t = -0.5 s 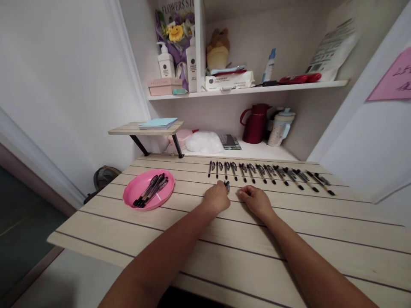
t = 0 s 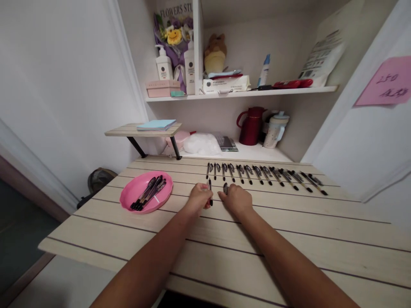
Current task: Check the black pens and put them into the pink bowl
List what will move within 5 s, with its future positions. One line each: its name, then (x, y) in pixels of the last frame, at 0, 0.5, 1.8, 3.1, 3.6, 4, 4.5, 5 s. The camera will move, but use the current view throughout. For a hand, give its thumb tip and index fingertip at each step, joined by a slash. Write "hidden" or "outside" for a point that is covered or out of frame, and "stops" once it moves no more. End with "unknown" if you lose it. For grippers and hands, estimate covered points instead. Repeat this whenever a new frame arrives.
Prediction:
black pen: (211, 192) (217, 194) (240, 195) (235, 191) stops
left hand: (213, 195)/(208, 187) (220, 198)/(220, 193) (240, 203)/(234, 203) (237, 199)/(231, 197) stops
right hand: (221, 192)/(230, 192) (232, 198)/(234, 203) (248, 183)/(247, 185) (243, 177)/(240, 178) (250, 173)/(242, 174) (245, 176)/(244, 180) stops

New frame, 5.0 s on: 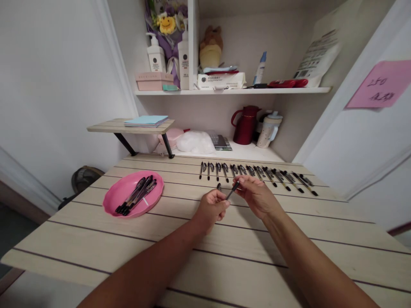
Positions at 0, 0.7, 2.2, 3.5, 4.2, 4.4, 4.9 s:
black pen: (230, 194) (226, 194) (231, 193) (160, 173) hidden hidden hidden
black pen: (306, 184) (306, 184) (306, 184) (306, 184) (305, 180) (308, 180) (259, 192)
clear and black pen cap: (219, 187) (219, 187) (243, 177) (167, 166) hidden hidden hidden
left hand: (231, 203)/(224, 201) (227, 202)/(222, 202) (231, 201)/(226, 205) (159, 178)/(158, 179) unknown
right hand: (240, 178)/(239, 180) (235, 180)/(235, 182) (241, 179)/(244, 180) (281, 196)/(283, 202) (311, 189)/(313, 193) (313, 186)/(313, 191) (268, 202)/(270, 209)

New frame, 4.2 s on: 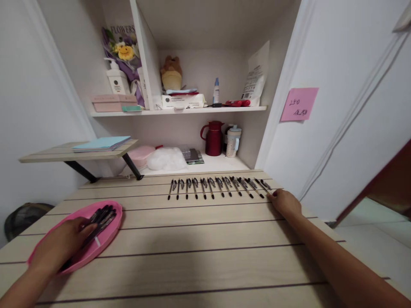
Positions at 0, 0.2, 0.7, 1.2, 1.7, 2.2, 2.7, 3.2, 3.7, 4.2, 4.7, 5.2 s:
black pen: (264, 188) (265, 188) (219, 210) (221, 220) (222, 219) (226, 226) (222, 234) (221, 240) (217, 241) (214, 237) (212, 247) (212, 241)
right hand: (270, 196)/(273, 199) (270, 193)/(271, 197) (229, 219)/(233, 225) (270, 190)/(275, 190) (271, 191)/(272, 193) (258, 207)/(258, 205) (232, 207)/(232, 205) (230, 218)/(230, 217) (228, 225)/(229, 221) (230, 221)/(224, 217) (227, 218)/(220, 213) (224, 216)/(223, 216)

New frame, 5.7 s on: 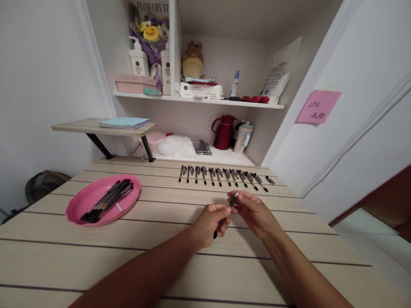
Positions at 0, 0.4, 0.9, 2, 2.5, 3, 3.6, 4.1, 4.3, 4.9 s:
black pen: (225, 216) (224, 214) (223, 215) (223, 215) (224, 210) (224, 209) (223, 207) (226, 207) (226, 209) (224, 200)
clear and black pen cap: (270, 180) (270, 180) (268, 174) (241, 184) (234, 193) (230, 196) (230, 196) (232, 198) (233, 198) (230, 196)
left hand: (232, 209)/(235, 215) (230, 207)/(231, 215) (227, 207)/(231, 212) (228, 209)/(232, 210) (227, 210)/(231, 212) (228, 209)/(229, 212) (226, 210)/(229, 212) (228, 210)/(229, 218) (229, 209)/(231, 216) (222, 207)/(227, 211)
right hand: (238, 195)/(233, 194) (237, 195)/(233, 195) (260, 174)/(261, 177) (239, 184)/(239, 182) (233, 193)/(230, 188) (229, 198)/(226, 196) (229, 197)/(226, 196) (237, 195)/(232, 187) (237, 195)/(233, 192) (234, 193)/(232, 190)

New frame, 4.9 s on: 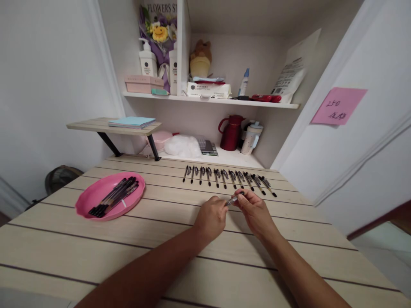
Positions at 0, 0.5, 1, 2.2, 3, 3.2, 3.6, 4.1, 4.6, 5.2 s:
black pen: (228, 203) (218, 200) (128, 184) hidden hidden hidden hidden hidden hidden hidden
black pen: (268, 187) (268, 187) (268, 187) (266, 180) (224, 202) (224, 201) (225, 201) (232, 204) stops
clear and black pen cap: (235, 198) (225, 195) (133, 178) hidden hidden hidden hidden hidden hidden hidden
left hand: (226, 210)/(231, 214) (216, 203)/(219, 204) (127, 187)/(126, 192) (228, 215)/(229, 218) (225, 191)/(226, 199) (226, 191)/(228, 199) (227, 193)/(229, 200) (235, 199)/(239, 205) stops
right hand: (239, 196)/(236, 194) (238, 198)/(233, 195) (235, 200)/(231, 201) (269, 186)/(268, 190) (270, 184)/(272, 188) (266, 185)/(270, 188) (271, 189)/(272, 191) (251, 183)/(250, 183) (244, 184)/(242, 184) (241, 189)/(240, 191)

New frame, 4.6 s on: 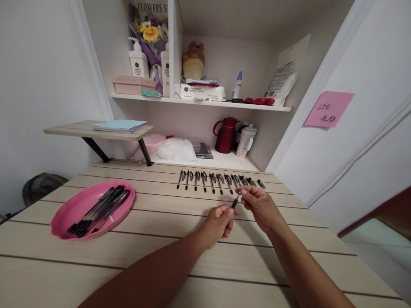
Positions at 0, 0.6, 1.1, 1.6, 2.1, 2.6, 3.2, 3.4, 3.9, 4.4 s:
left hand: (233, 209)/(238, 216) (233, 210)/(238, 216) (233, 211)/(238, 217) (235, 212)/(239, 218) (236, 212)/(239, 219) (235, 213)/(240, 220) (236, 213)/(240, 220) (236, 214)/(240, 220) (236, 214)/(239, 221) (237, 214)/(237, 224)
right hand: (241, 191)/(239, 191) (238, 197)/(237, 199) (239, 199)/(234, 198) (238, 200)/(237, 202) (240, 201)/(239, 202) (241, 201)/(241, 204) (242, 202)/(237, 200) (241, 203)/(241, 204) stops

